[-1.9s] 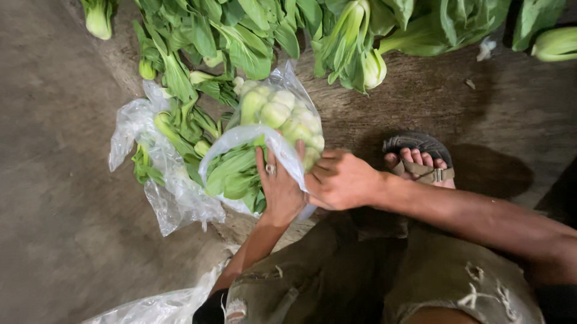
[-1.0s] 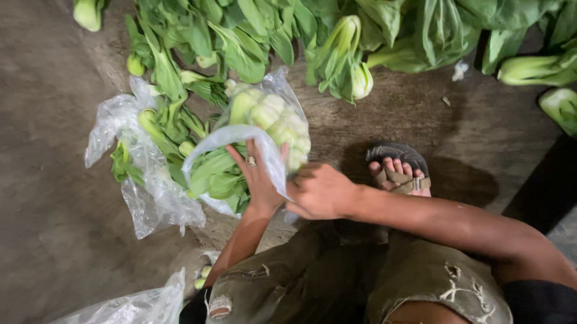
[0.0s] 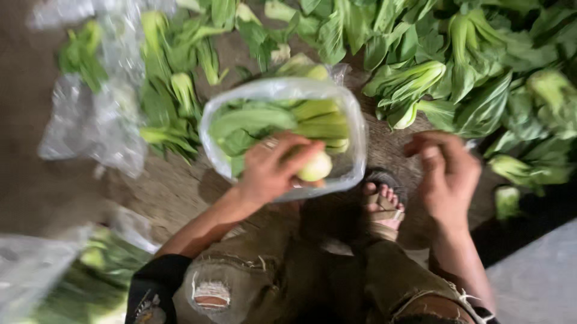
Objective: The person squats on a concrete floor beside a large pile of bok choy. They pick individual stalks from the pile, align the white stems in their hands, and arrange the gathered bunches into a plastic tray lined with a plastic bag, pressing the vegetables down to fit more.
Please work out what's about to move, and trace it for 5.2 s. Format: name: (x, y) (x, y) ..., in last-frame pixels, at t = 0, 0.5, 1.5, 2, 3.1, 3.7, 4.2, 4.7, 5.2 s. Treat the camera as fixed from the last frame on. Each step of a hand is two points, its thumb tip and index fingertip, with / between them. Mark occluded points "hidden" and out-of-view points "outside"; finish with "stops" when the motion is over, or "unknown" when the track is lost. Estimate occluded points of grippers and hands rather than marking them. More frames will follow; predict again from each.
clear plastic bag of bok choy: (283, 131) (283, 131) (285, 132) (256, 147) (281, 131) (287, 119) (261, 116) (261, 116) (292, 91)
bok choy with thick pale base: (311, 165) (239, 111) (307, 155) (309, 175) hidden hidden hidden hidden hidden
bok choy with rounded pale base: hidden hidden hidden hidden (311, 50) (295, 43) (321, 116) (312, 124) hidden
leafy bok choy head: hidden hidden hidden hidden hidden hidden hidden (541, 59) (288, 175)
left hand: (321, 182)/(316, 143) (279, 129)/(239, 54) (306, 149)/(309, 140) (315, 158)/(304, 152) (291, 61)/(299, 30) (278, 51)/(278, 12) (320, 136)/(310, 100) (295, 133)/(293, 104) (298, 139)/(291, 111)
right hand: (420, 148)/(412, 142) (345, 160)/(347, 109) (361, 144)/(371, 119) (352, 142)/(360, 139) (313, 100)/(300, 84) (303, 88)/(313, 65) (348, 99)/(335, 68) (473, 82)/(500, 36) (312, 127)/(294, 110)

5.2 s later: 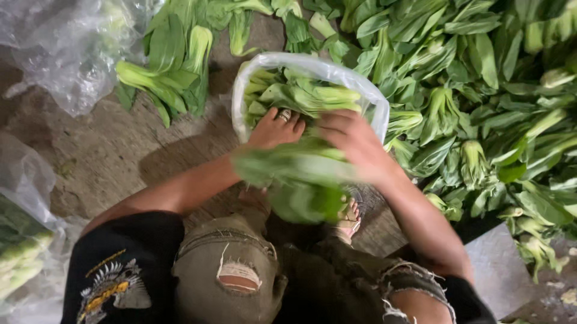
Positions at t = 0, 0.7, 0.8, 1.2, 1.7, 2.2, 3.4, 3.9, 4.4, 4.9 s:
clear plastic bag of bok choy: (309, 103) (313, 123) (312, 120) (300, 123) (299, 125) (309, 127) (307, 121) (313, 126) (313, 140) (327, 137)
leafy bok choy head: (299, 173) (303, 133) (292, 136) hidden hidden hidden hidden hidden hidden hidden
left hand: (291, 147)/(293, 121) (317, 86)/(325, 73) (353, 79)/(365, 61) (327, 180)/(340, 162) (344, 191)/(351, 173) (368, 96)/(371, 93) (331, 182)/(339, 171) (336, 192)/(344, 184) (313, 203)/(322, 199) (342, 164)/(350, 155)
right hand: (334, 139)/(332, 118) (334, 126)/(332, 111) (330, 133)/(328, 121) (309, 177)/(308, 157) (316, 180)/(317, 155) (343, 135)/(341, 120) (300, 175)/(306, 144) (298, 158)/(331, 122) (331, 146)/(329, 119) (343, 127)/(341, 117)

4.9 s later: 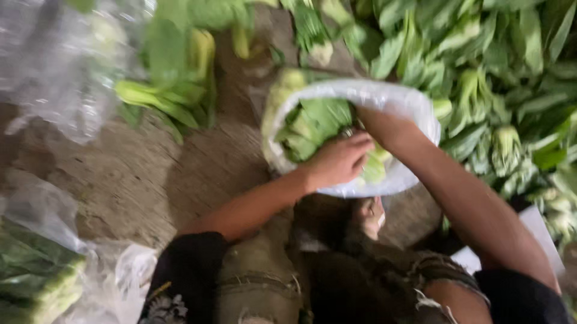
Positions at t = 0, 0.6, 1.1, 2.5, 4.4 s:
clear plastic bag of bok choy: (347, 133) (317, 140) (312, 144) (310, 141) (327, 142)
long green bok choy head: hidden hidden hidden (310, 164) (351, 164)
left hand: (365, 159)/(372, 149) (348, 163)/(356, 128) (339, 179)/(341, 138) (332, 194)/(346, 180) (358, 143)/(377, 116)
right hand: (362, 117)/(359, 106) (346, 204)/(345, 179) (359, 207)/(355, 185) (479, 187)/(474, 183) unknown

